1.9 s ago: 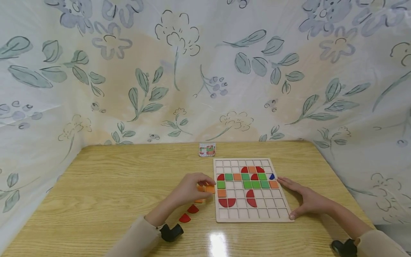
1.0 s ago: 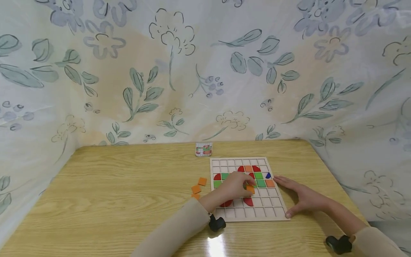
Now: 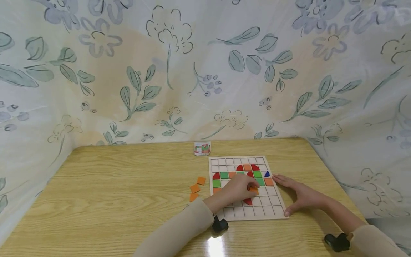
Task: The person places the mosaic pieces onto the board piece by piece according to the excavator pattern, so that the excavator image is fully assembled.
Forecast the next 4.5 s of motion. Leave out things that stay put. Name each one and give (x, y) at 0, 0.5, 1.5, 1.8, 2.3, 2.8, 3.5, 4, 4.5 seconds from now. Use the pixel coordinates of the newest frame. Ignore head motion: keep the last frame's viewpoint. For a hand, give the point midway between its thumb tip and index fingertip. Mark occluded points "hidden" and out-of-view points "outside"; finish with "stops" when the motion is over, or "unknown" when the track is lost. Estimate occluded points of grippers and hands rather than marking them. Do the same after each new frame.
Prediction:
orange square tile: (195, 188) (195, 188) (190, 186) (189, 186) (184, 187) (183, 188) (199, 186) (235, 191) (254, 197)
left hand: (260, 192) (235, 187) (200, 187) (194, 186) (189, 189) (188, 188) (205, 188) (241, 194) (260, 199)

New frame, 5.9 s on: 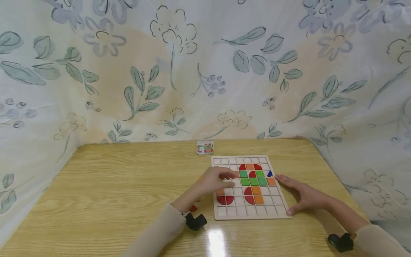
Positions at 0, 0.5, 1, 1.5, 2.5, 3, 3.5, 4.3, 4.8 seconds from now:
orange square tile: (204, 180) (204, 180) (202, 181) (197, 180) (208, 181) (235, 189) (258, 191) (264, 190) (266, 190)
left hand: (238, 182) (209, 180) (205, 182) (201, 182) (214, 182) (241, 191) (265, 194) (270, 191) (272, 193)

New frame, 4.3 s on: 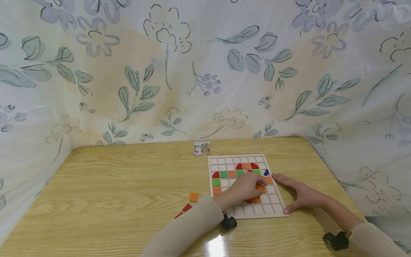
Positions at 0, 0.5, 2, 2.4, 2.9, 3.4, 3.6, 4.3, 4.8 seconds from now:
orange square tile: (193, 197) (193, 197) (194, 196) (191, 195) (188, 193) (188, 195) (188, 195) (208, 196) (242, 192)
left hand: (267, 190) (269, 191) (201, 196) (197, 196) (191, 196) (190, 197) (191, 197) (213, 198) (246, 195)

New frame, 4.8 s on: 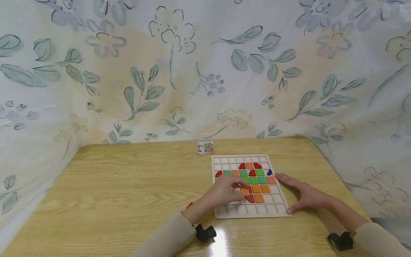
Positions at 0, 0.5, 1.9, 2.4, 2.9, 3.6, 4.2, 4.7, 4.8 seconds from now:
orange square tile: (245, 191) (266, 196) stops
left hand: (249, 194) (270, 198) (265, 197) (236, 194) (199, 193) (191, 206) (192, 207) (195, 211) (195, 210)

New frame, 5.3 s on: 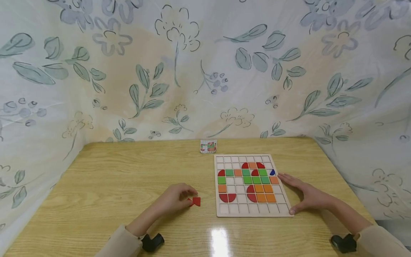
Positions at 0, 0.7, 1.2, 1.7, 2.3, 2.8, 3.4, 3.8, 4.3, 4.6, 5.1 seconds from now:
red quarter-circle tile: (191, 198) (189, 195) (190, 191) (191, 188) (191, 188) (192, 187) (191, 185) (192, 186) (192, 186) (194, 186) (216, 187)
left hand: (195, 201) (192, 197) (194, 192) (195, 190) (194, 190) (194, 189) (195, 188) (195, 187) (197, 188) (197, 188) (221, 190)

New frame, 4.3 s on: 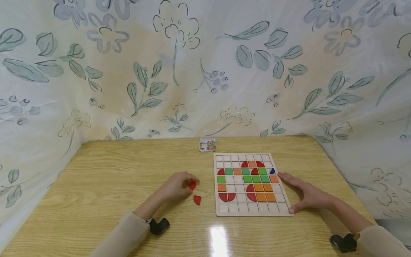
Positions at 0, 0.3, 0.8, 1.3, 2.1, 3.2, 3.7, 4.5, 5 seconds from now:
red quarter-circle tile: (192, 186) (194, 185) (216, 186) (265, 197) (279, 194) stops
left hand: (196, 188) (197, 188) (220, 190) (270, 201) (285, 198) (258, 192) (210, 187) (201, 200) (201, 202)

